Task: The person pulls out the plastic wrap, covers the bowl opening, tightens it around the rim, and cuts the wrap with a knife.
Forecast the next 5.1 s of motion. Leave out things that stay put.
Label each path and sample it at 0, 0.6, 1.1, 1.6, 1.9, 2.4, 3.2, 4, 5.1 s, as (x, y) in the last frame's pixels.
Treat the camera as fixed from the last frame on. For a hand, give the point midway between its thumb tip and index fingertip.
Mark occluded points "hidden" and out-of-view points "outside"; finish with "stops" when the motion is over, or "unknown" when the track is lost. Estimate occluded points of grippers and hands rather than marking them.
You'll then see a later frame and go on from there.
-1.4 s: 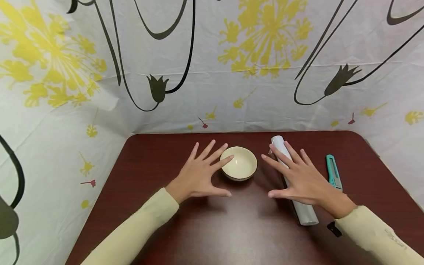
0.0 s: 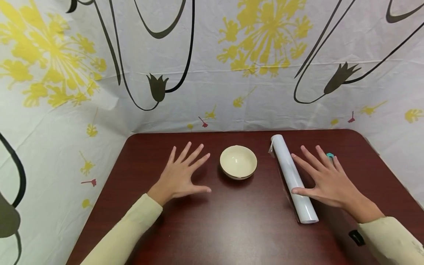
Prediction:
cream ceramic bowl: (239, 163) (239, 163) (239, 163) (238, 162) (238, 162) (238, 163) (238, 163) (239, 167) (242, 183)
roll of plastic wrap: (292, 177) (292, 177) (292, 177) (292, 177) (292, 177) (292, 178) (295, 177) (290, 175) (266, 170)
left hand: (214, 172) (217, 158) (224, 160) (227, 160) (227, 159) (228, 158) (230, 160) (230, 165) (233, 179)

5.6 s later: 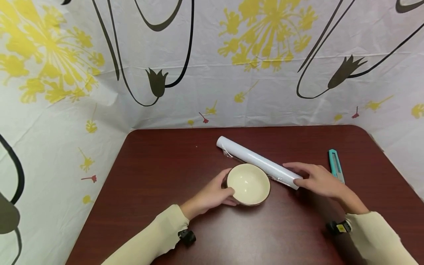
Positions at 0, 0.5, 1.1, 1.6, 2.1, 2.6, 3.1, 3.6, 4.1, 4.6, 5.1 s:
roll of plastic wrap: (258, 162) (254, 157) (251, 151) (248, 149) stops
left hand: (238, 181) (241, 182) (242, 179) (243, 175) (243, 174) (231, 166) (221, 153) (223, 153) (223, 147) (222, 144) (221, 141)
right hand: (292, 173) (292, 161) (287, 150) (283, 145) (283, 144) (282, 144) (283, 144) (282, 144) (275, 152) (280, 152) (283, 150)

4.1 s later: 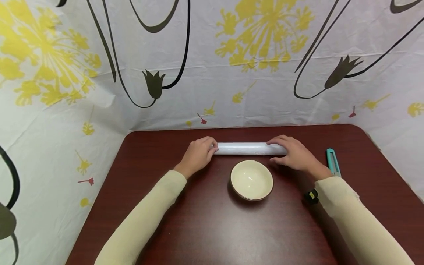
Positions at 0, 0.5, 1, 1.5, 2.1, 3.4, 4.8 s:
roll of plastic wrap: (245, 149) (245, 150) (245, 151) (245, 154) (244, 154) (246, 152) (248, 158)
left hand: (221, 148) (220, 144) (219, 142) (217, 140) (214, 133) (213, 115) (211, 113)
right hand: (273, 152) (278, 152) (281, 150) (283, 142) (284, 136) (291, 119) (305, 118)

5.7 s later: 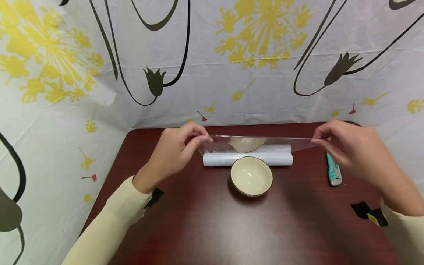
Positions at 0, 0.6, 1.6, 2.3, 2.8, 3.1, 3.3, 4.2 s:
left hand: (211, 139) (215, 173) (216, 209) (218, 220) (218, 217) stops
right hand: (319, 142) (328, 176) (323, 215) (313, 221) (303, 217) stops

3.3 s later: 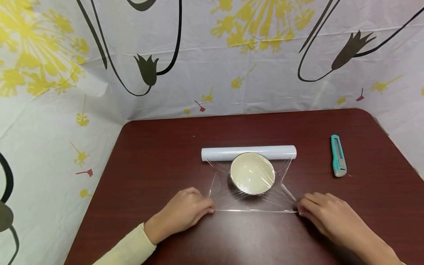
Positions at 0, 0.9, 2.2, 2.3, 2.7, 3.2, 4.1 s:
left hand: (217, 211) (214, 212) (237, 177) (241, 175) (247, 177) stops
right hand: (304, 213) (306, 212) (274, 180) (271, 178) (267, 178) stops

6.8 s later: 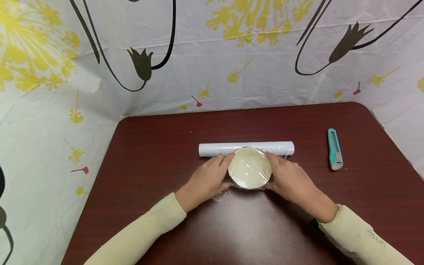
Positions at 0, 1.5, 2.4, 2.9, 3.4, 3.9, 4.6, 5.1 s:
left hand: (236, 170) (231, 181) (231, 171) (231, 171) (228, 165) (227, 158) stops
right hand: (268, 170) (274, 166) (270, 172) (271, 170) (274, 166) (274, 163) stops

